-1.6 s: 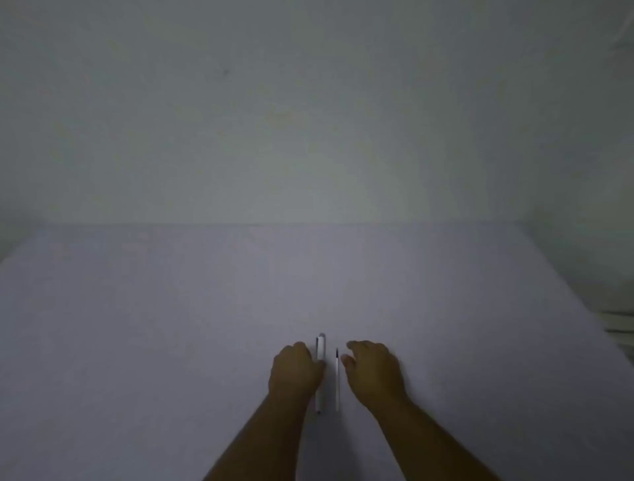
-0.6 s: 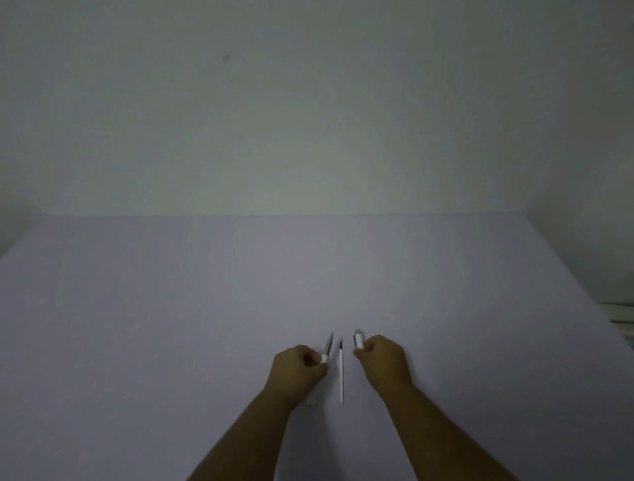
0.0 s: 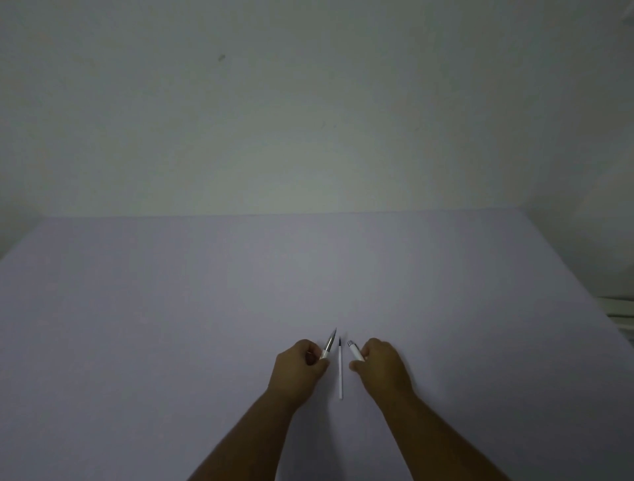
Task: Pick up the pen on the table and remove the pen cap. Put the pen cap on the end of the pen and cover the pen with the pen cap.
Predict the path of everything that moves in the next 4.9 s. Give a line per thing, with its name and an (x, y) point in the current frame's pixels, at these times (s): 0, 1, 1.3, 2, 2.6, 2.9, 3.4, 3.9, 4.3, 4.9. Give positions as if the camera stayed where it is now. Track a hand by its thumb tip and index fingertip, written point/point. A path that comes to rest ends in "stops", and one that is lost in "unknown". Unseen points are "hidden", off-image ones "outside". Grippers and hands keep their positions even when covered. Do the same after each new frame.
white pen barrel: (324, 357) (337, 334) (339, 333) (337, 338) (335, 334) (335, 334) (334, 335) (326, 333) (320, 343) (323, 348)
silver pen tip section: (331, 340) (352, 323) (354, 322) (352, 327) (349, 323) (349, 321) (359, 309) (374, 288) (368, 344) (365, 350)
translucent pen refill with dark tip: hidden hidden hidden hidden hidden hidden (343, 324) (338, 319) (331, 333) (334, 338)
left hand: (325, 354)/(322, 356) (335, 329)/(340, 339) (338, 329)/(341, 338) (334, 333)/(337, 344) (332, 329)/(336, 339) (332, 327)/(336, 338) (332, 328)/(339, 318) (325, 327)/(333, 324) (317, 341)/(327, 338) (321, 346)/(330, 343)
right hand: (351, 361)/(364, 356) (345, 315)/(344, 325) (346, 315)/(344, 326) (345, 321)/(342, 327) (346, 318)/(342, 319) (348, 316)/(342, 316) (355, 305)/(354, 296) (370, 286)/(377, 280) (371, 349)/(366, 345) (370, 350)/(365, 345)

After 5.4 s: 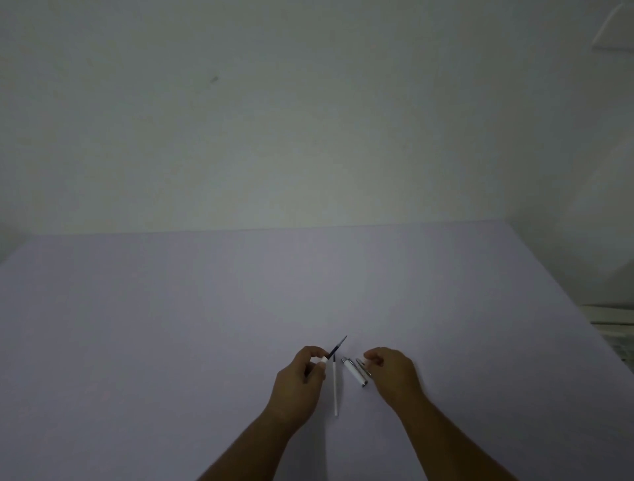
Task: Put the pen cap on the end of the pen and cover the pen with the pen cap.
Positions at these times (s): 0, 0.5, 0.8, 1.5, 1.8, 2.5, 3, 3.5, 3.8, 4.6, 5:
white pen barrel: (323, 362) (331, 358) (325, 366) (318, 367) (308, 365) (314, 373) (324, 373) stops
silver pen tip section: (365, 368) (365, 368) (365, 368) (365, 368) (365, 368) (365, 368) (365, 368) (365, 368) (363, 363) (355, 328) (344, 345)
white pen refill: (335, 385) (335, 385) (335, 385) (335, 385) (335, 383) (346, 345) (341, 356) (336, 358) (332, 358) (334, 356) (334, 362)
translucent pen refill with dark tip: (334, 351) (357, 342) (387, 382) (384, 390) (387, 403) stops
left hand: (320, 358)/(329, 355) (331, 356)/(338, 353) (325, 365)/(332, 357) (318, 367)/(323, 358) (309, 365)/(309, 354) (313, 375)/(317, 369) (327, 372)/(330, 366) (330, 373)/(336, 361) (325, 374)/(331, 364) (326, 369)/(331, 357) (331, 369)/(335, 357)
right hand: (370, 362)/(367, 354) (369, 322)/(368, 322) (380, 357)/(383, 363) (373, 355)/(378, 360) (332, 373)/(339, 372) (343, 344)/(344, 351) (350, 342)/(347, 350) (363, 331)/(359, 333) (365, 354)/(371, 358) (355, 323)/(353, 325) (345, 341)/(344, 340)

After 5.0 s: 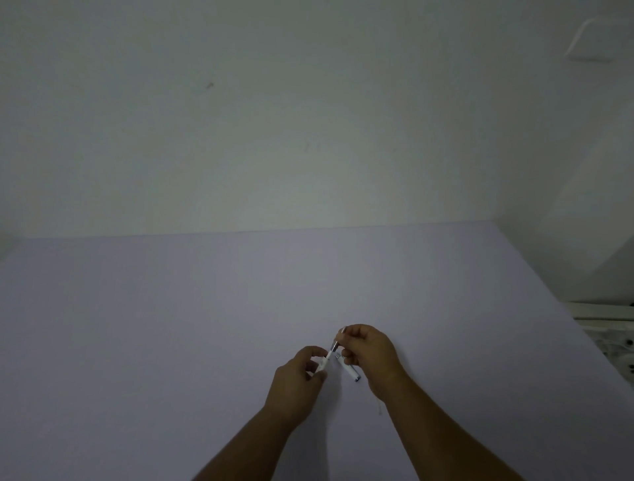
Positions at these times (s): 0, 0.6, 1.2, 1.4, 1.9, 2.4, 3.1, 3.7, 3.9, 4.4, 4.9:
white pen barrel: (321, 367) (326, 357) (325, 347) (331, 346) (333, 344) (331, 346) (329, 348) (309, 355) (307, 356) (315, 355) (317, 351)
white pen cap with clip: (350, 370) (350, 370) (350, 370) (350, 370) (350, 370) (350, 370) (350, 370) (350, 370) (343, 362) (338, 307) (325, 324)
silver pen tip section: (338, 340) (336, 342) (338, 330) (342, 332) (347, 329) (345, 330) (342, 333) (317, 335) (314, 335) (322, 335) hidden
left hand: (325, 364)/(328, 351) (329, 357)/(329, 355) (329, 346)/(327, 345) (333, 347)/(332, 345) (337, 343)/(335, 340) (333, 347)/(332, 345) (331, 346)/(329, 346) (315, 356)/(312, 347) (313, 357)/(309, 351) (318, 356)/(314, 350) (321, 352)/(317, 347)
right hand: (338, 337)/(337, 336) (328, 329)/(335, 336) (332, 317)/(333, 321) (331, 316)/(343, 328) (336, 317)/(343, 328) (336, 325)/(334, 324) (339, 328)/(335, 330) (349, 346)/(349, 350) (339, 359)/(349, 357) (341, 302)/(335, 303) (328, 316)/(320, 321)

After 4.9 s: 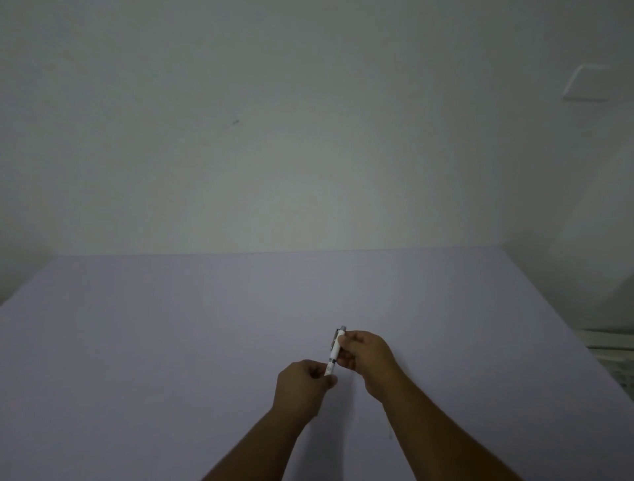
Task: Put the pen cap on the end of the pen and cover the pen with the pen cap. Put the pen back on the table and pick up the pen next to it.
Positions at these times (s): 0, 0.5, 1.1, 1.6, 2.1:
white pen barrel: (329, 371) (329, 368) (324, 382) (333, 398) (336, 397)
white pen cap with clip: (337, 344) (335, 343) (330, 354) (334, 368) (336, 367)
translucent pen refill with dark tip: (389, 428) (389, 428) (387, 405) (363, 387) (354, 402)
left hand: (333, 372)/(329, 367) (333, 368)/(332, 367) (332, 379)/(326, 375) (342, 393)/(331, 389) (344, 392)/(334, 389)
right hand: (340, 337)/(333, 341) (338, 336)/(332, 345) (380, 362)/(377, 371) (368, 395)/(367, 390) (354, 389)/(353, 387)

